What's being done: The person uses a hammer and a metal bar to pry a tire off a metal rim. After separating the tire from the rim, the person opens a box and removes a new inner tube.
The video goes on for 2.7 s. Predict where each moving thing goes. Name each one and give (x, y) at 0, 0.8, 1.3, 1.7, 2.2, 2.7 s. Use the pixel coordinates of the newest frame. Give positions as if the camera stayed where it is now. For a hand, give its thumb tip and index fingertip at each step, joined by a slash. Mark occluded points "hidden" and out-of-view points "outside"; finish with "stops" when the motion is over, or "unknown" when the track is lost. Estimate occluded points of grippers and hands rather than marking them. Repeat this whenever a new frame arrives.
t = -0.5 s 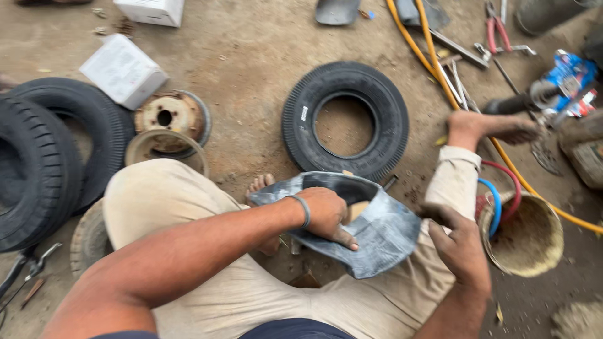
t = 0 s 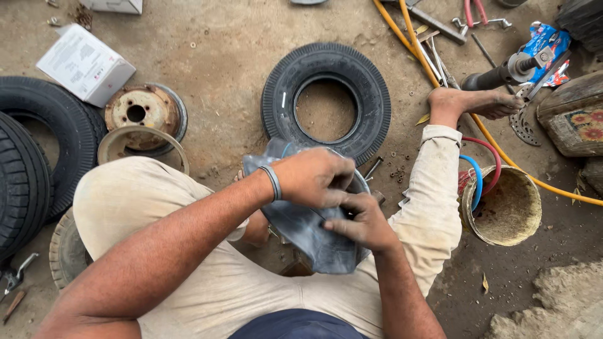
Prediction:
grey rubber inner tube: (311, 221) (343, 172) (339, 169) (334, 152) (307, 177) (346, 140)
left hand: (345, 195)/(339, 183) (314, 120)/(294, 165) (327, 139)/(340, 167) (319, 126)/(336, 149) (320, 135)/(331, 135) (339, 168)/(343, 139)
right hand: (330, 221)/(325, 199) (365, 176)/(364, 173) (363, 193)/(365, 196) (340, 195)/(339, 187) (338, 182)/(335, 182) (361, 159)/(342, 163)

